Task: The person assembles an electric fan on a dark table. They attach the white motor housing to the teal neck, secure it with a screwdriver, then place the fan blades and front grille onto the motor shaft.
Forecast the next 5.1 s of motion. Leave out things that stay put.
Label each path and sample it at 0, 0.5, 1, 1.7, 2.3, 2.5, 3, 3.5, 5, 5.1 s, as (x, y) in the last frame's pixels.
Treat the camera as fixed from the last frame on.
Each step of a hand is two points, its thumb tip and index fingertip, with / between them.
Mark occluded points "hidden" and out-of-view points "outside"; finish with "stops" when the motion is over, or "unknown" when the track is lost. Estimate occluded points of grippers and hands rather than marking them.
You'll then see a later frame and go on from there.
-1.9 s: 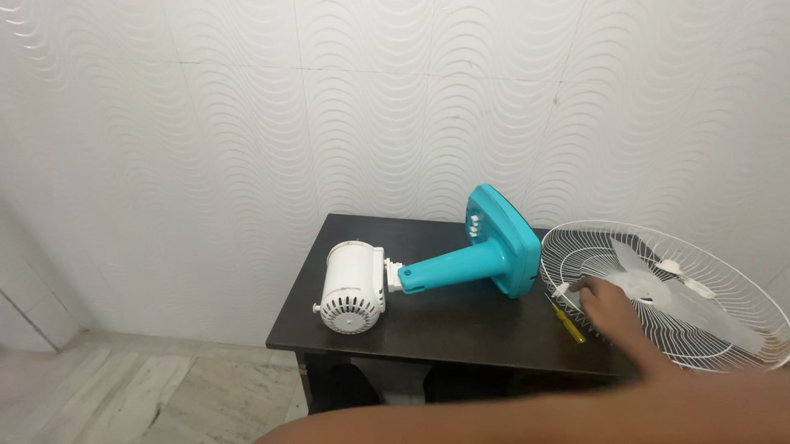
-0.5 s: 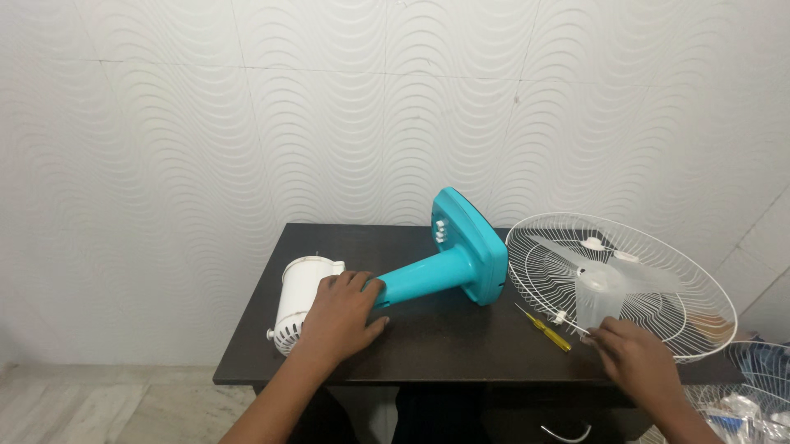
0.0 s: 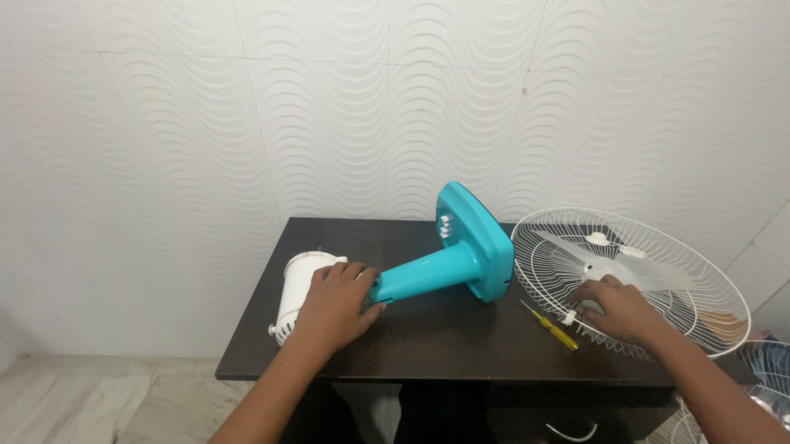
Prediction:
teal fan stand with white motor housing: (420, 275) (418, 274) (412, 272) (416, 277) (401, 283) (399, 284) (391, 267) (395, 268) (407, 262) (403, 263)
small metal bolt: hidden hidden hidden (460, 292) (404, 270) (407, 265) (383, 274) (357, 277) hidden hidden
left hand: (381, 308)/(374, 276) (374, 298)/(365, 273) (369, 291)/(365, 260) (382, 316)/(371, 280) (369, 311)/(362, 272) (367, 302)/(363, 272) (359, 295)/(348, 263) (359, 294)/(345, 264) (368, 301)/(350, 274) (371, 300)/(348, 277)
right hand: (580, 308)/(574, 300) (585, 313)/(576, 306) (569, 311)/(564, 300) (465, 300)/(457, 288) (412, 279)/(407, 268) (415, 275)/(408, 261) (387, 278)/(385, 268) (361, 284)/(356, 275) (387, 299)/(368, 277) (400, 321)/(382, 302)

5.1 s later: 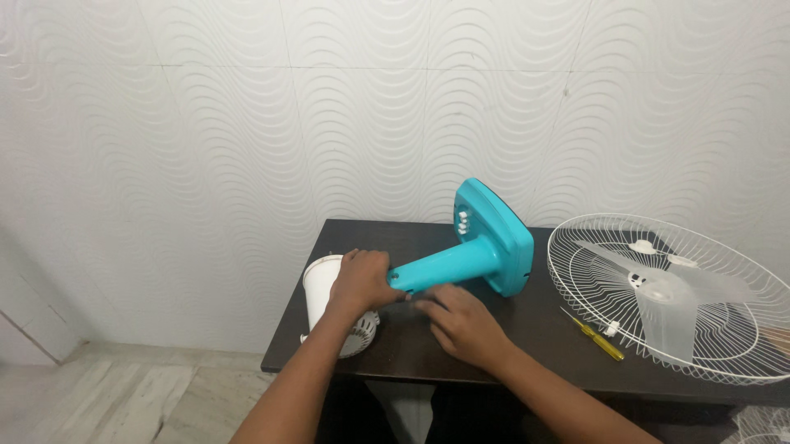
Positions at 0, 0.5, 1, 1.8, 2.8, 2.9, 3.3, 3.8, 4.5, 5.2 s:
teal fan stand with white motor housing: (439, 266) (421, 250) (428, 254) (451, 270) (441, 264) stops
small metal nut: hidden (484, 267) hidden hidden (427, 299) (426, 298) (414, 308) (404, 293) (400, 286) (399, 288)
left hand: (406, 302)/(383, 278) (405, 282)/(377, 271) (411, 291)/(381, 271) (421, 312)/(397, 285) (405, 295)/(397, 275) (404, 291)/(399, 271) (398, 286)/(395, 269) (396, 260)/(392, 257) stops
right hand: (435, 324)/(417, 304) (503, 292)/(503, 268) (482, 306)/(485, 292) (475, 320)/(475, 306) (427, 298)/(425, 295) (427, 297)/(425, 293) (417, 310)/(415, 303) (408, 298)/(406, 287) (400, 290)/(402, 285) (405, 290)/(400, 286)

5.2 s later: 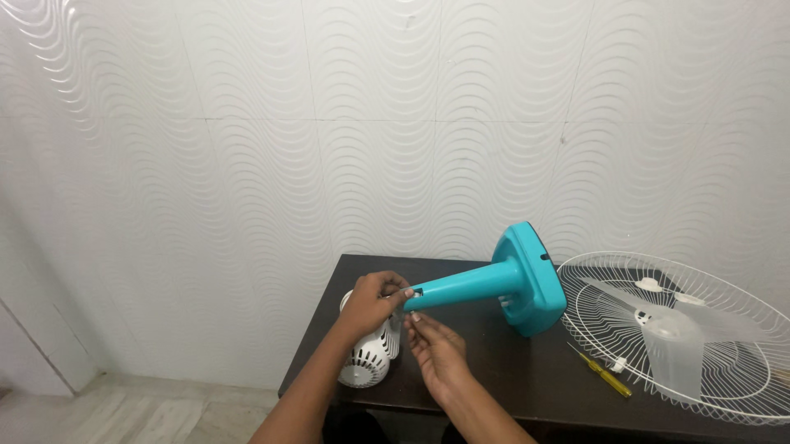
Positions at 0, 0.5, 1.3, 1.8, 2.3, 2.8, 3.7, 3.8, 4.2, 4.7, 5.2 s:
right hand: (417, 318)/(413, 315) (417, 316)/(414, 314) (418, 315)/(405, 318) (420, 312)/(402, 319) (417, 327)/(408, 318) (419, 328)/(408, 320) (422, 324)/(408, 320) (422, 324)/(408, 320) (426, 321)/(412, 319) (427, 322)/(411, 321) (475, 307)/(473, 313)

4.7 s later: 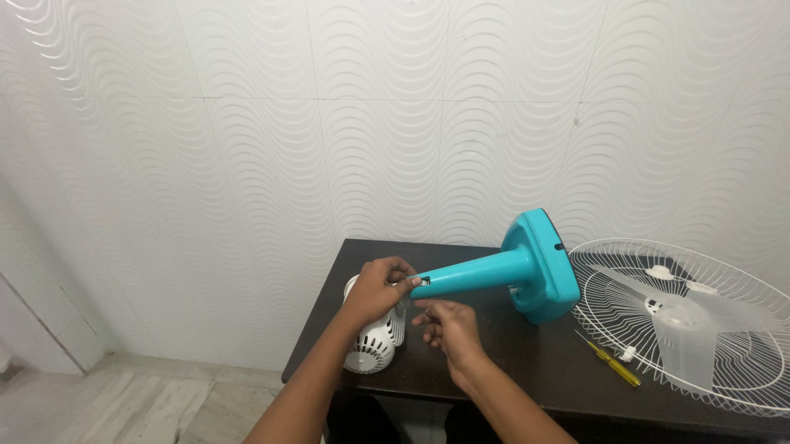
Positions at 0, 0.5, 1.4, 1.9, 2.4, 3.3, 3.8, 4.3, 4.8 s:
teal fan stand with white motor housing: (462, 275) (468, 279) (471, 304) (469, 302) (472, 305) (460, 309) (458, 310) stops
yellow screwdriver: (612, 360) (612, 360) (612, 360) (603, 357) (643, 329) (437, 277) (430, 280) (426, 278) (425, 275)
left hand: (419, 279)/(415, 275) (424, 286)/(417, 279) (433, 334)/(436, 283) (429, 333)/(435, 278) (428, 324)/(425, 280) (426, 335)/(421, 292) (430, 335)/(418, 296) (440, 288)/(443, 275) (431, 284)/(433, 252)
right hand: (433, 307)/(416, 305) (481, 292)/(479, 298) (514, 352)/(516, 359) (603, 376)/(616, 367) (647, 337)/(659, 316) (450, 268)/(448, 252) (434, 274)/(434, 254) (425, 267)/(434, 259) (431, 272)/(431, 260)

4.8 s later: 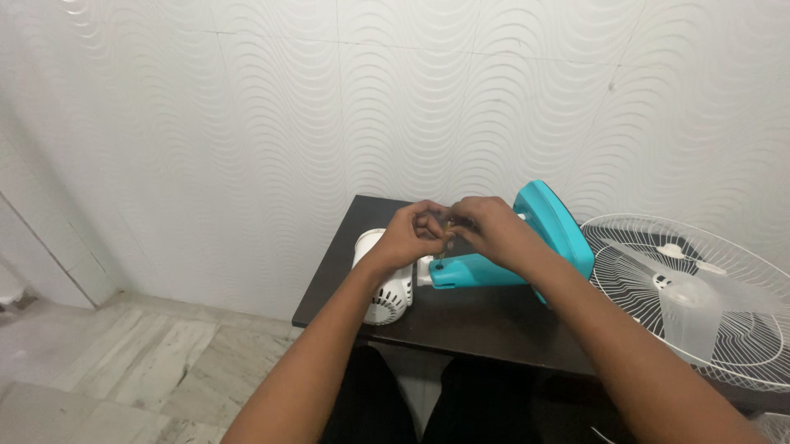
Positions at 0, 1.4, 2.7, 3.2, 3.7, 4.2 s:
left hand: (447, 247)/(451, 216) (458, 257)/(458, 222) (456, 256)/(461, 228) (458, 258)/(458, 229) (460, 256)/(458, 230) (450, 251)/(460, 236)
right hand: (451, 234)/(451, 223) (442, 234)/(459, 229) (443, 233)/(469, 235) (440, 233)/(462, 233) (444, 235)/(455, 227) (454, 234)/(454, 225)

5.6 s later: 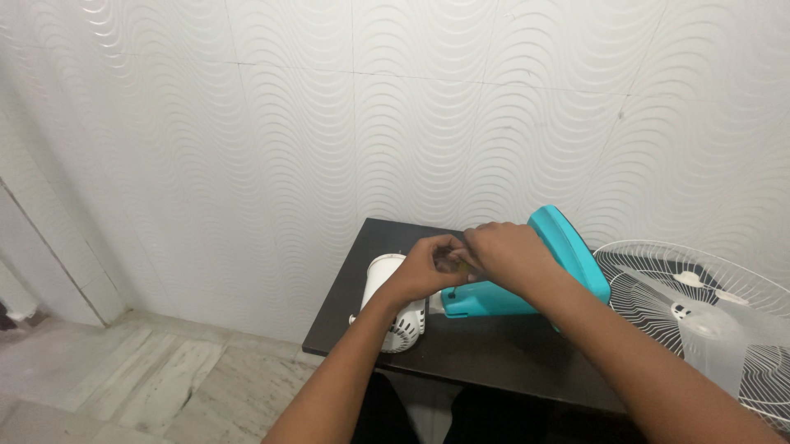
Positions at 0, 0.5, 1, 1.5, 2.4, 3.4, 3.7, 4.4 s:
left hand: (470, 279)/(469, 260) (462, 266)/(474, 251) (461, 257)/(468, 236) (460, 273)/(472, 241) (466, 284)/(474, 257) (471, 280)/(472, 242) (474, 290)/(472, 255) (465, 271)/(474, 245)
right hand: (459, 254)/(479, 250) (468, 251)/(474, 247) (466, 249)/(473, 239) (455, 255)/(471, 249) (449, 258)/(482, 264) (479, 254)/(473, 244) (469, 261)/(476, 252) (472, 255)/(474, 248)

